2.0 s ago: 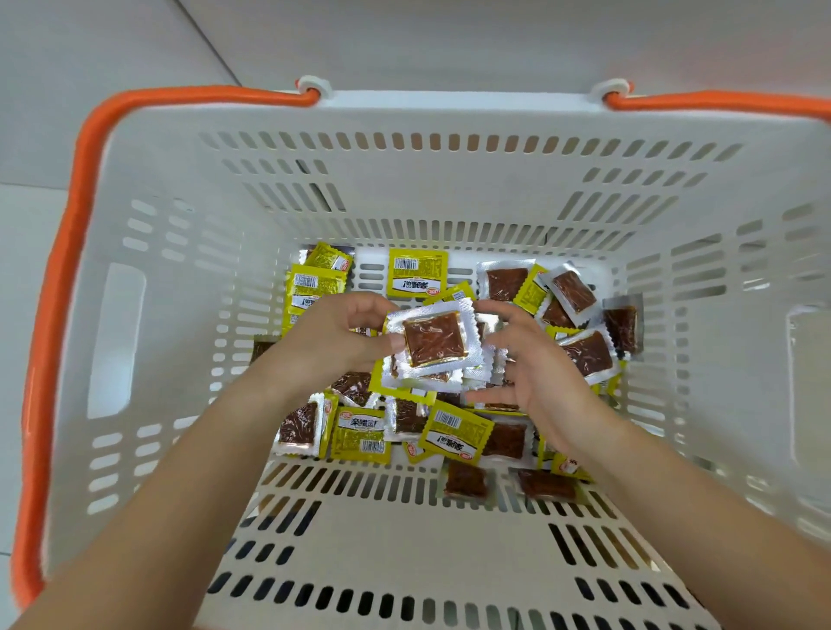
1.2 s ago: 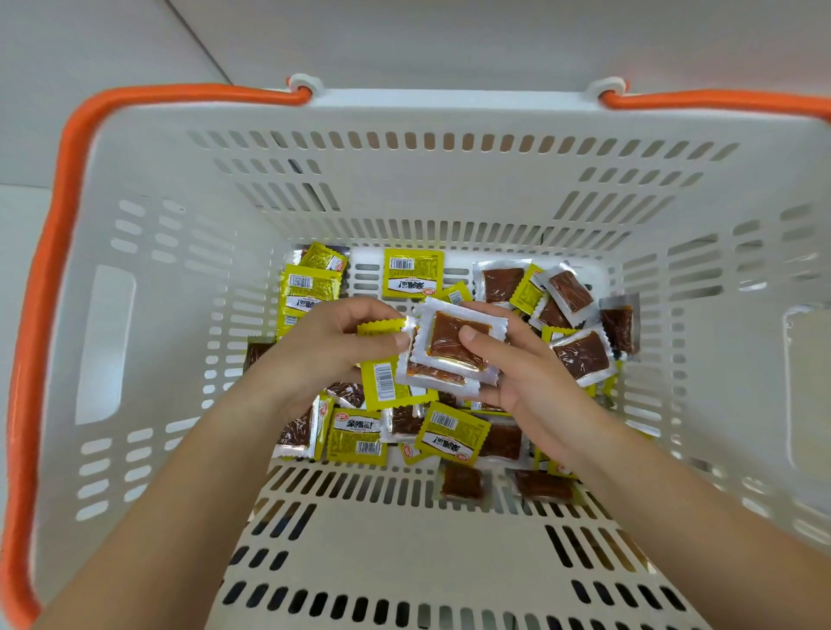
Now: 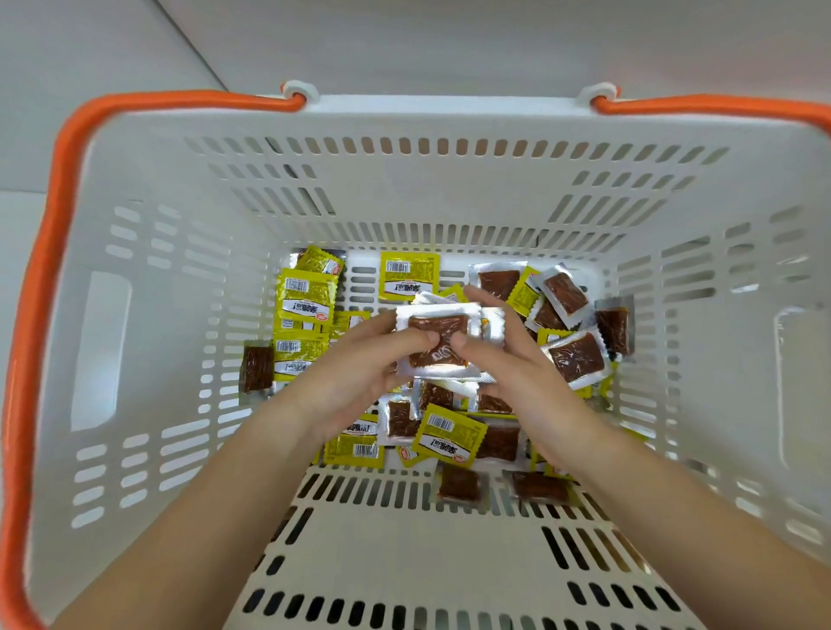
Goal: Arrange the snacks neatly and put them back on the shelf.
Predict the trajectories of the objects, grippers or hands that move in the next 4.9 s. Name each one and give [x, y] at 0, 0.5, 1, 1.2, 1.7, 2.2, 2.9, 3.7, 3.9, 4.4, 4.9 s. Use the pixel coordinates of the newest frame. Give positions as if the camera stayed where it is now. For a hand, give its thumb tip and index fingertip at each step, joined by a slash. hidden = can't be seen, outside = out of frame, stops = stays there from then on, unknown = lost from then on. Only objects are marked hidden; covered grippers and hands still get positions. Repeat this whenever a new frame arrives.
stack of yellow and brown snack packets: [444, 338] [429, 325] [432, 327] [434, 321] hidden hidden hidden hidden hidden hidden hidden
left hand: [441, 344]/[435, 324] [419, 330]/[439, 317] [429, 341]/[452, 309] [424, 358]/[444, 299] unknown
right hand: [451, 331]/[457, 283] [472, 326]/[451, 287] [473, 333]/[465, 265] [466, 295]/[455, 246] unknown

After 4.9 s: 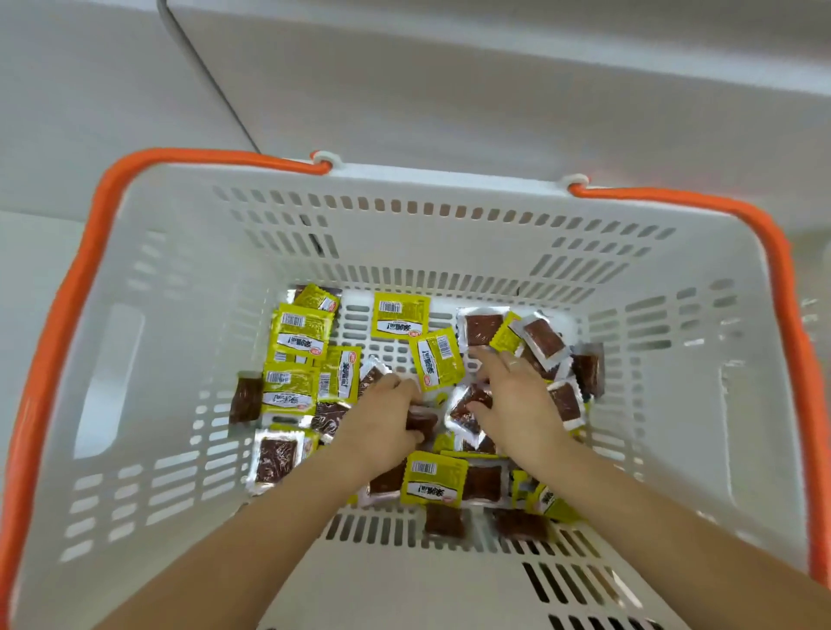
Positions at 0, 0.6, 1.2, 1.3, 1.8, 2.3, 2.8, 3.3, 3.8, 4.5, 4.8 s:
stack of yellow and brown snack packets: [470, 407] [481, 400] [460, 384] [463, 380] [462, 364] [447, 384] [487, 371] [475, 387] [457, 398] [471, 387] [474, 369]
left hand: [422, 431]/[418, 396] [391, 360]/[393, 358] [410, 347]/[408, 345] [411, 350]/[416, 351] [406, 355]/[391, 342] [425, 358]/[415, 343] [415, 419]/[389, 369] [400, 381]/[393, 379] [408, 374]/[417, 355] [382, 410]/[382, 381] [403, 350]/[406, 348]
right hand: [469, 400]/[468, 346] [469, 388]/[468, 376] [471, 364]/[467, 357] [474, 359]/[463, 357] [470, 373]/[478, 359] [450, 381]/[459, 374] [488, 367]/[514, 359] [480, 384]/[493, 358] [464, 391]/[471, 369] [480, 376]/[493, 356] [477, 365]/[491, 339]

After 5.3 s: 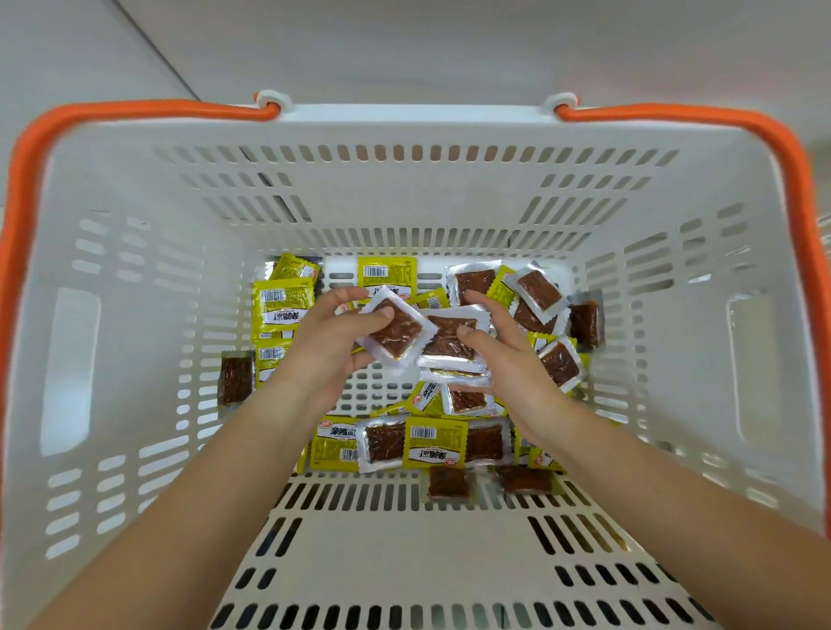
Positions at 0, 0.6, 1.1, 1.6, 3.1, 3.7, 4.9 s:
left hand: [390, 309]/[381, 291] [446, 322]/[419, 323] unknown
right hand: [463, 324]/[464, 286] [436, 333]/[457, 280] unknown

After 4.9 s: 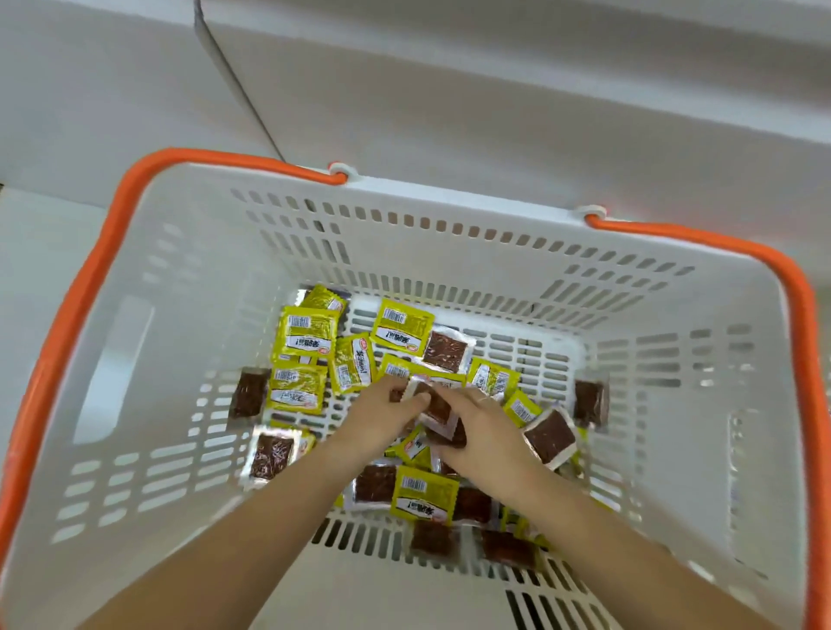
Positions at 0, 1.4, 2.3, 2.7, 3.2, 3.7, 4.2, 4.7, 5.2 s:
stack of yellow and brown snack packets: [436, 409] [455, 397] [444, 414] [463, 400] [463, 386] [443, 402] [487, 401] [482, 406] [466, 373]
left hand: [427, 390]/[413, 382] [431, 409]/[463, 384] [438, 406]/[462, 375] [348, 387]/[361, 322] [431, 396]/[447, 395] [451, 406]/[413, 351] [410, 402]/[406, 355] [400, 341]/[393, 328] [452, 391]/[464, 362]
right hand: [424, 436]/[428, 371] [471, 368]/[458, 363] [432, 419]/[436, 391] [455, 399]/[471, 371] [479, 382]/[465, 355] [450, 395]/[453, 369] [482, 388]/[502, 356] [479, 390]/[492, 359] [490, 350]/[474, 343]

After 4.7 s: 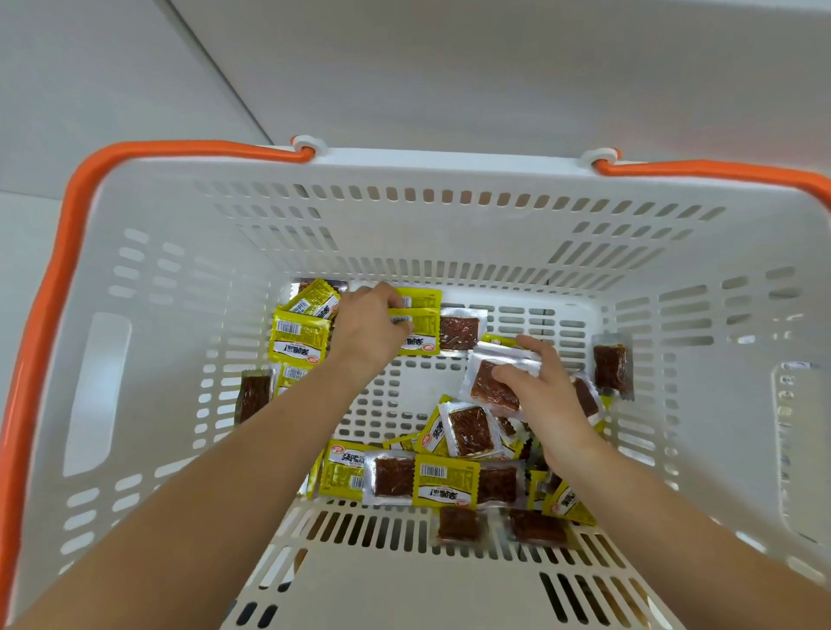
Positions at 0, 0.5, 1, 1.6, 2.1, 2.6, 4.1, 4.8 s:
stack of yellow and brown snack packets: [500, 381] [481, 348] [621, 296] hidden outside outside outside hidden
left hand: [409, 319]/[401, 306] [468, 368]/[478, 336] unknown
right hand: [496, 365]/[508, 331] [506, 321]/[488, 315] unknown

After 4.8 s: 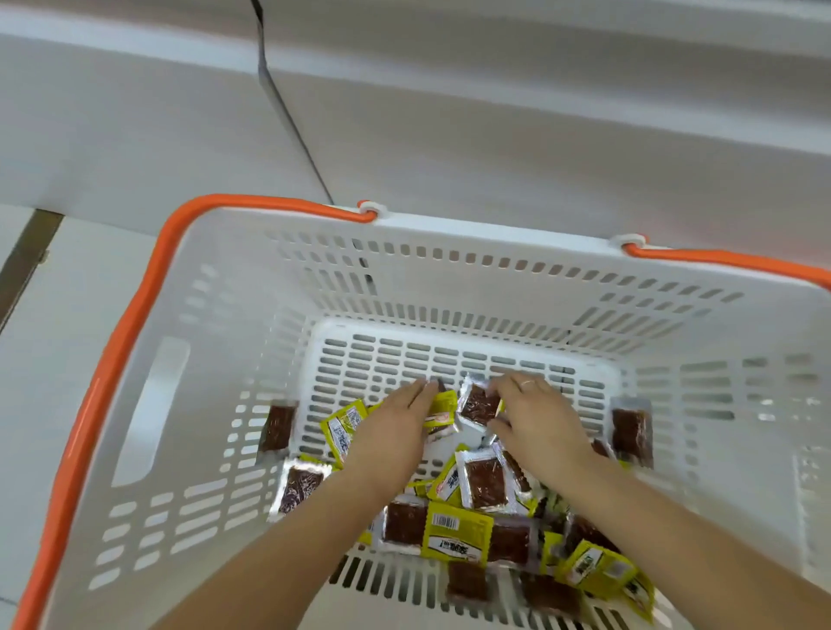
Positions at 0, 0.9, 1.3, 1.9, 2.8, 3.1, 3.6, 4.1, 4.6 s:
stack of yellow and brown snack packets: [480, 405] [475, 391] [504, 404] [467, 413] [476, 418] [478, 408] [492, 417] [506, 415] [510, 412]
left hand: [428, 414]/[436, 365] [471, 399]/[443, 367] [435, 398]/[426, 371] [461, 390]/[469, 402] [450, 388]/[449, 361] [477, 408]/[468, 367] [369, 446]/[325, 384] [458, 417]/[438, 369] [442, 432]/[433, 391]
right hand: [486, 415]/[483, 382] [481, 389]/[477, 383] [493, 396]/[500, 382] [485, 403]/[477, 398] [484, 413]/[501, 380] [497, 392]/[502, 376] [494, 403]/[520, 387] [509, 401]/[540, 387] [520, 401]/[549, 385]

